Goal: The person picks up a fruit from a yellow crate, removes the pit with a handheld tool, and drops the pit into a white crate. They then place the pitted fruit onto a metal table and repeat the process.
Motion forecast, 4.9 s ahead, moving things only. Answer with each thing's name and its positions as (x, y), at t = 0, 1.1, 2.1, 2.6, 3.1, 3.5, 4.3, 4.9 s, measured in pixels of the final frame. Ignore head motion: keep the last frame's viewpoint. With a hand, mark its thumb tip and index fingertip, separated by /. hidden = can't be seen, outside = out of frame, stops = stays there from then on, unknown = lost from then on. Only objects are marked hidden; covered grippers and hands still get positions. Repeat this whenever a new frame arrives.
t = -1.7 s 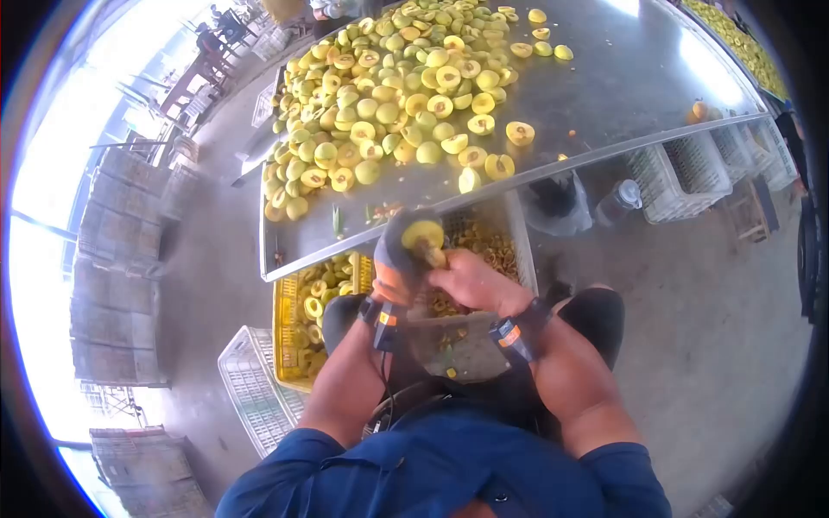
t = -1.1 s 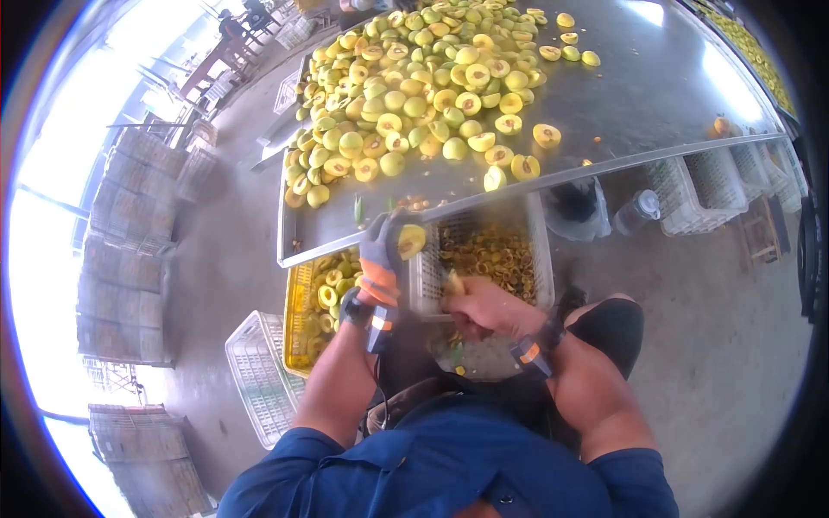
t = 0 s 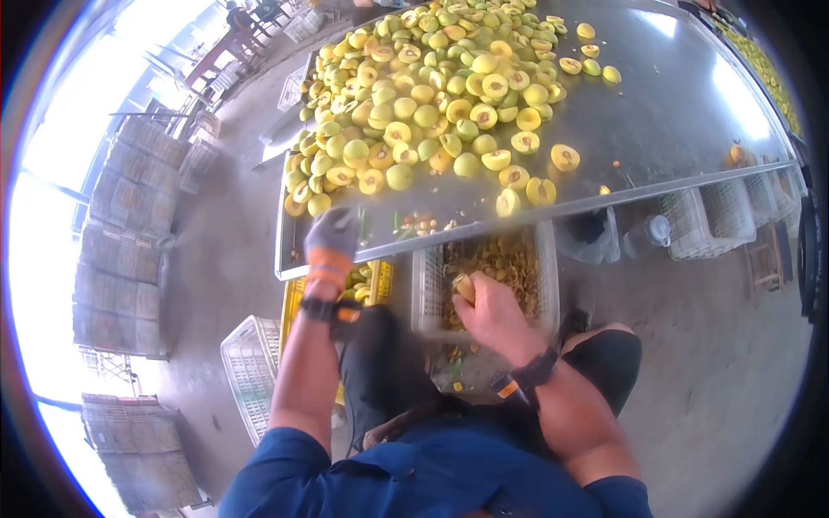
pitting tool with yellowish handle: (464, 286) (473, 268) (461, 294) (463, 298) (448, 313) (447, 310) (435, 300) (448, 260)
yellow-green peach half: (399, 176) (456, 252) (461, 269) (465, 272) (458, 290) (370, 280) hidden hidden
yellow-green peach half: (372, 181) (372, 181) (372, 181) (372, 181) (372, 181) (372, 181) (373, 184) (430, 236)
left hand: (356, 220)/(346, 211) (440, 251)/(455, 231) (458, 267)/(461, 242) (466, 260)/(468, 248) (463, 272)/(466, 264) (369, 272)/(364, 251) (373, 183)/(364, 177) (429, 244)/(420, 232)
right hand: (460, 298)/(471, 293) (460, 276)/(461, 285) (448, 304)/(449, 310) (450, 317)/(456, 326) (439, 332)/(451, 344) (440, 327)/(449, 338) (427, 314)/(440, 314) (438, 277)/(449, 273)

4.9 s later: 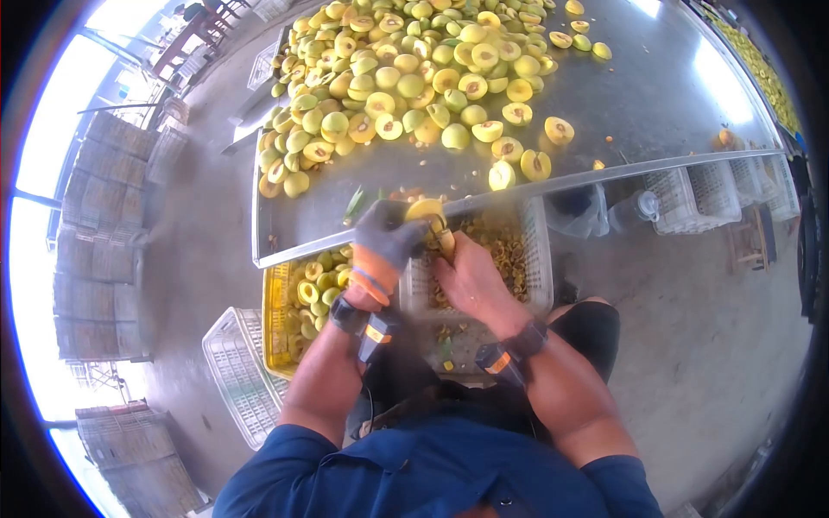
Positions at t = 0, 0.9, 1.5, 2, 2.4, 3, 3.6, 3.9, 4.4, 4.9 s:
pitting tool with yellowish handle: (444, 238) (451, 297) (446, 296) (439, 281) (434, 285) (463, 242) (451, 230) (320, 264) (319, 350) (332, 361)
yellow-green peach half: (425, 212) (450, 265) hidden hidden hidden hidden hidden hidden hidden hidden
yellow-green peach half: hidden hidden hidden hidden hidden (437, 204) (425, 243) (313, 279) hidden hidden
yellow-green peach half: hidden hidden hidden hidden hidden (430, 231) (370, 329) (342, 382) (294, 344) (316, 346)
left hand: (424, 221)/(413, 208) (448, 247)/(454, 235) (286, 280)/(289, 279) (340, 117)/(324, 106) (380, 160)/(370, 141) (417, 185)/(433, 188) (361, 289)/(378, 279) (330, 353)/(343, 339) (261, 321)/(288, 308) (291, 316)/(309, 311)
right hand: (435, 257)/(445, 252) (439, 320)/(452, 330) (437, 315)/(451, 327) (430, 302)/(438, 304) (426, 301)/(432, 300) (450, 264)/(450, 258) (425, 252)/(428, 250) (316, 285)/(328, 271) (314, 368)/(325, 362) (328, 373)/(338, 362)

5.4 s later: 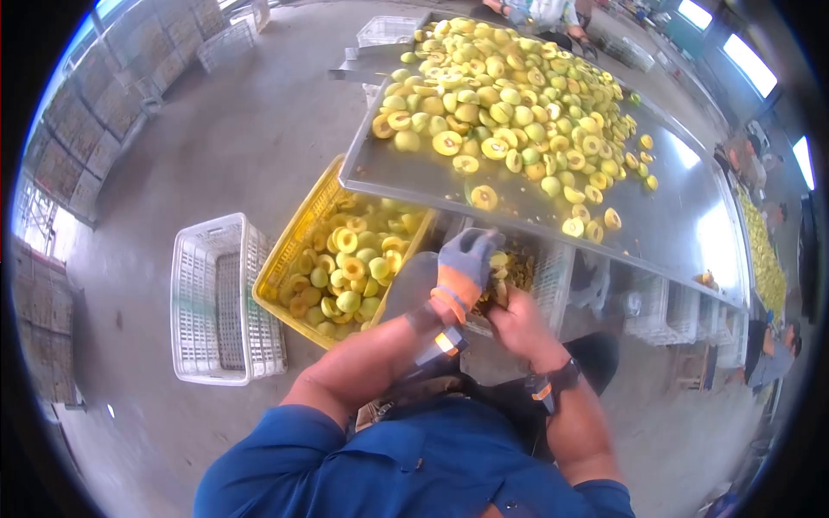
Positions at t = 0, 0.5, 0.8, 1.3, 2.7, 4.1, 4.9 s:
pitting tool with yellowish handle: (500, 293) (527, 297) (524, 286) (517, 279) (538, 287) (555, 280) (529, 279)
yellow-green peach half: (499, 265) (519, 267) (468, 228) hidden hidden hidden hidden
yellow-green peach half: (483, 197) (483, 197) (483, 197) (483, 197) (527, 271) (529, 255) (384, 225)
left hand: (495, 236)/(499, 237) (516, 244)/(521, 236) (459, 202)/(465, 192) (431, 166)/(423, 158) (528, 264)/(538, 256) (534, 242)/(538, 237) (392, 205)/(398, 204)
right hand: (487, 306)/(487, 303) (515, 310)/(527, 327) (505, 293)/(508, 304) (505, 285)/(506, 295) (533, 297)/(534, 295) (549, 286)/(548, 298) (518, 285)/(519, 299)

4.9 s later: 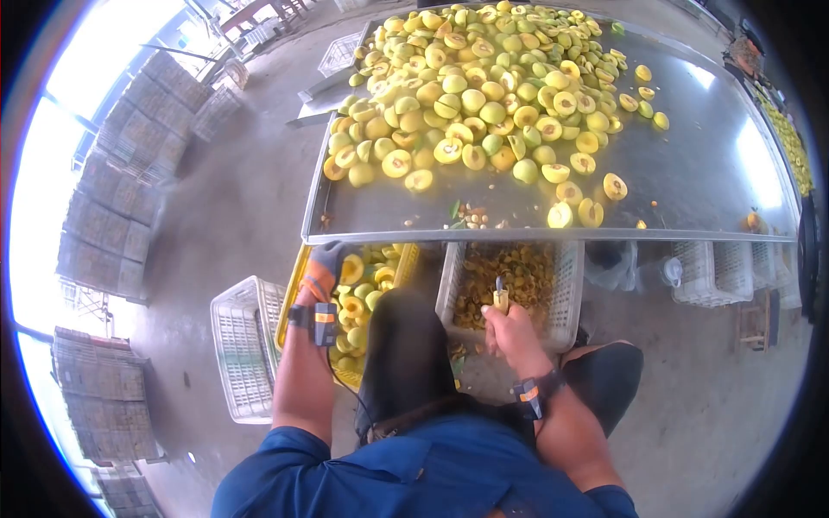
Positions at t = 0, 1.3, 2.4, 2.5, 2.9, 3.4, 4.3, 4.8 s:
pitting tool with yellowish handle: (500, 298) (505, 296) (500, 298) (517, 287) (521, 287) (518, 287) (508, 288) (529, 282)
yellow-green peach half: (418, 180) (501, 276) (488, 255) (473, 225) hidden hidden hidden hidden
yellow-green peach half: (448, 150) (448, 150) (448, 150) (448, 150) (457, 161) (469, 177) (494, 267) (489, 267)
left hand: (348, 251)/(354, 248) (501, 281)/(508, 262) (480, 233)/(484, 220) (469, 206)/(467, 196) (460, 151)/(443, 135) (472, 186)/(465, 164) (494, 279)/(487, 258) (494, 272)/(486, 252)
right hand: (486, 309)/(490, 323) (497, 312)/(505, 307) (490, 312)/(504, 330) (499, 302)/(508, 319) (502, 296)/(507, 308) (498, 295)/(501, 307) (500, 302)/(504, 296) (509, 300)/(503, 305)

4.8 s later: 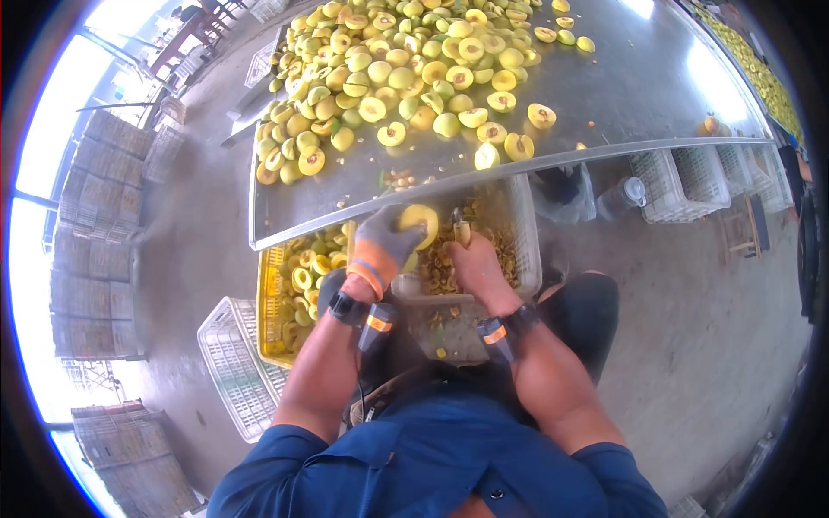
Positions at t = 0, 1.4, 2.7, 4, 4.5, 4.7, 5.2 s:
pitting tool with yellowish handle: (461, 229) (429, 260) (433, 255) (436, 255) (426, 259) stops
yellow-green peach half: (417, 224) (421, 236) (429, 229) (292, 257) hidden hidden hidden
left hand: (421, 227)/(412, 210) (418, 242)/(417, 208) (425, 224)/(427, 197) (286, 255)/(293, 253) (284, 246)/(293, 252) (293, 213)/(299, 212) (270, 158)/(305, 153)
right hand: (443, 252)/(442, 258) (419, 279)/(433, 289) (423, 274)/(431, 287) (425, 268)/(436, 280) (416, 272)/(426, 284) (413, 269)/(424, 276) (417, 267)/(426, 270)

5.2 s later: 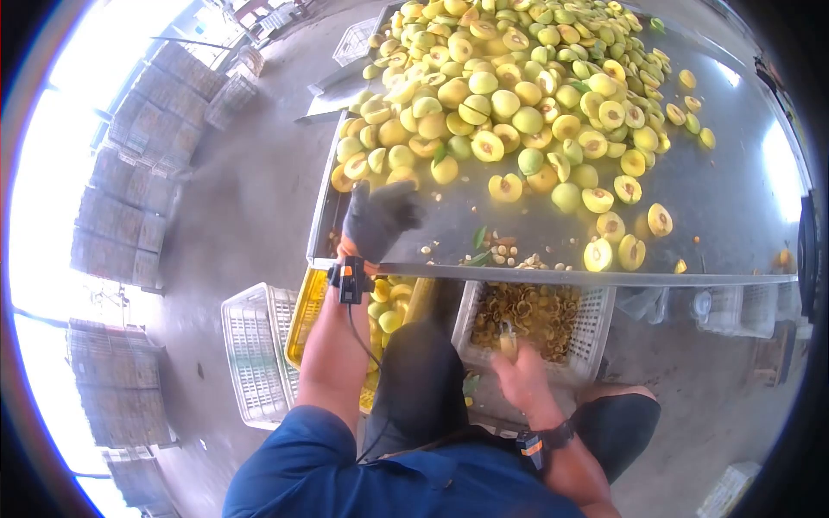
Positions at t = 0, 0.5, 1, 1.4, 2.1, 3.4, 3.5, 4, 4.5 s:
pitting tool with yellowish handle: (508, 343) (509, 342) (527, 338) (543, 353) (548, 346) (520, 381) (517, 384) (495, 385) (537, 348)
yellow-green peach half: (403, 179) (409, 185) (494, 264) (523, 312) (524, 317) (524, 341) (524, 344) (503, 340) (461, 304)
left hand: (359, 181)/(404, 186) (409, 177)/(389, 164) (498, 276)/(493, 249) (528, 335)/(517, 314) (533, 337)/(519, 323) (529, 335)/(536, 323) (530, 336)/(534, 327) (500, 332)/(511, 319) (455, 308)/(453, 281)
right hand: (495, 357)/(500, 357) (497, 356)/(500, 355) (515, 356)/(524, 347) (533, 369)/(545, 361) (542, 368)/(550, 360) (502, 397)/(497, 409) (499, 399)/(496, 409) (480, 402)/(480, 393) (519, 355)/(520, 363)

